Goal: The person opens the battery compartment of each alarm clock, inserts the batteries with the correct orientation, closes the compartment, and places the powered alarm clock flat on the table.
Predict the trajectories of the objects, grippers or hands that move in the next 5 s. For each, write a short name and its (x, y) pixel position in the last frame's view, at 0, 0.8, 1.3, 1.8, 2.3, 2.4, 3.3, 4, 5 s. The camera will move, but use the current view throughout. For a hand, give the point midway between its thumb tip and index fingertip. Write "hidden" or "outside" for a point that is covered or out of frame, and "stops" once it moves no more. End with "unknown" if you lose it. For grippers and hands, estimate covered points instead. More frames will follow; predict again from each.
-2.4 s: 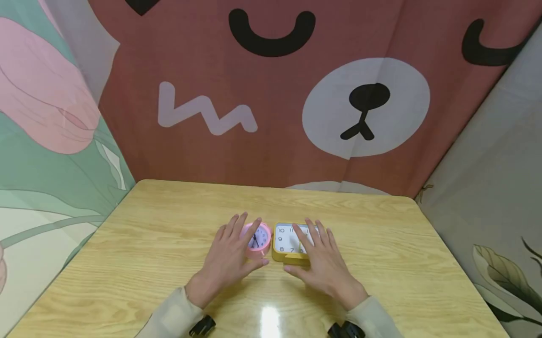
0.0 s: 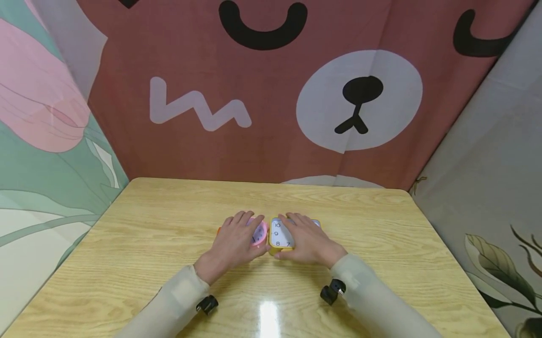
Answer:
yellow rectangular alarm clock: (293, 237) (292, 236) (293, 236) (296, 234) (297, 232) (298, 233) (307, 232) (317, 232) (317, 233)
left hand: (268, 232) (266, 231) (268, 229) (268, 227) (269, 228) (269, 229) (274, 232) (285, 233) unknown
right hand: (278, 235) (279, 233) (283, 229) (286, 225) (291, 221) (292, 221) (307, 219) (319, 221) (319, 221)

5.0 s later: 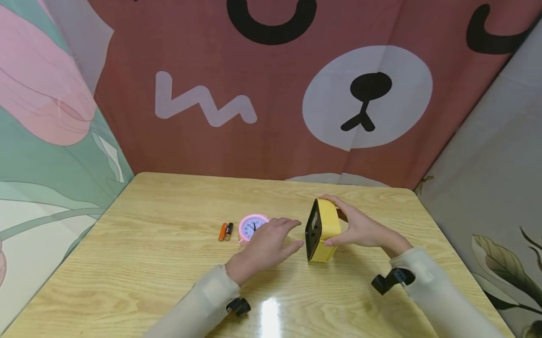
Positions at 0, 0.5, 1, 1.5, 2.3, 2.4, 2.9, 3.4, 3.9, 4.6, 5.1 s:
yellow rectangular alarm clock: (322, 230) (322, 230) (324, 230) (322, 231) (325, 234) (325, 234) (317, 240) (316, 241) (315, 243) stops
right hand: (323, 218) (324, 218) (327, 219) (329, 220) (338, 223) (339, 224) (338, 234) (335, 237) (335, 240) stops

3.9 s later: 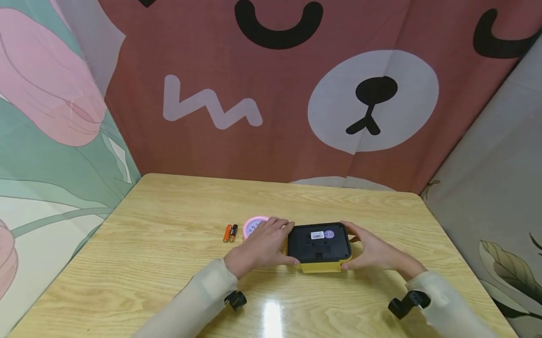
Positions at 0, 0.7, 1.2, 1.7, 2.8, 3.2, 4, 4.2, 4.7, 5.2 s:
right hand: (340, 243) (340, 247) (337, 244) (335, 242) (334, 239) (335, 238) (327, 227) (323, 231) (318, 237) (316, 243)

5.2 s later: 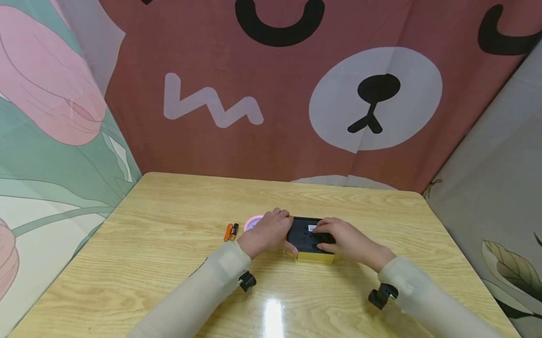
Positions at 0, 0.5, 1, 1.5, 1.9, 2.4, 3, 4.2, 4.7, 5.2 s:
black battery cover: (313, 243) (313, 243) (312, 242) (311, 241) (311, 242) (310, 242) (310, 241) (310, 237) (310, 233) (314, 229)
right hand: (317, 242) (317, 245) (320, 247) (323, 246) (323, 244) (323, 243) (323, 245) (323, 245) (323, 240) (327, 234)

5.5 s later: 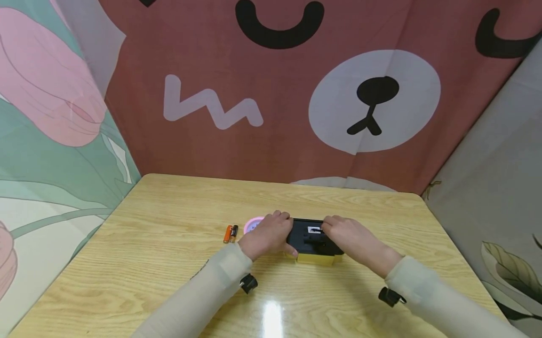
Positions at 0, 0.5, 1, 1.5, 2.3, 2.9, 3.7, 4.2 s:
black battery cover: (318, 229) (331, 224) (342, 225) (353, 229) (360, 243) (360, 247) stops
right hand: (333, 233) (345, 230) (357, 230) (368, 234) (375, 245) (376, 250) stops

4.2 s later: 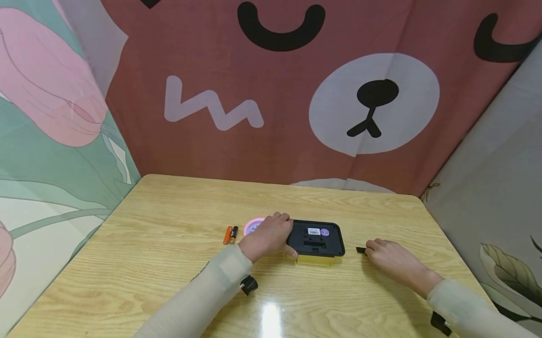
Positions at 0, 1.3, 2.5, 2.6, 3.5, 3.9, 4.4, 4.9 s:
left hand: (298, 240) (298, 240) (298, 241) (299, 241) (299, 237) (296, 229) (279, 215) (255, 213)
right hand: (375, 254) (340, 239) (331, 242) (331, 242) unknown

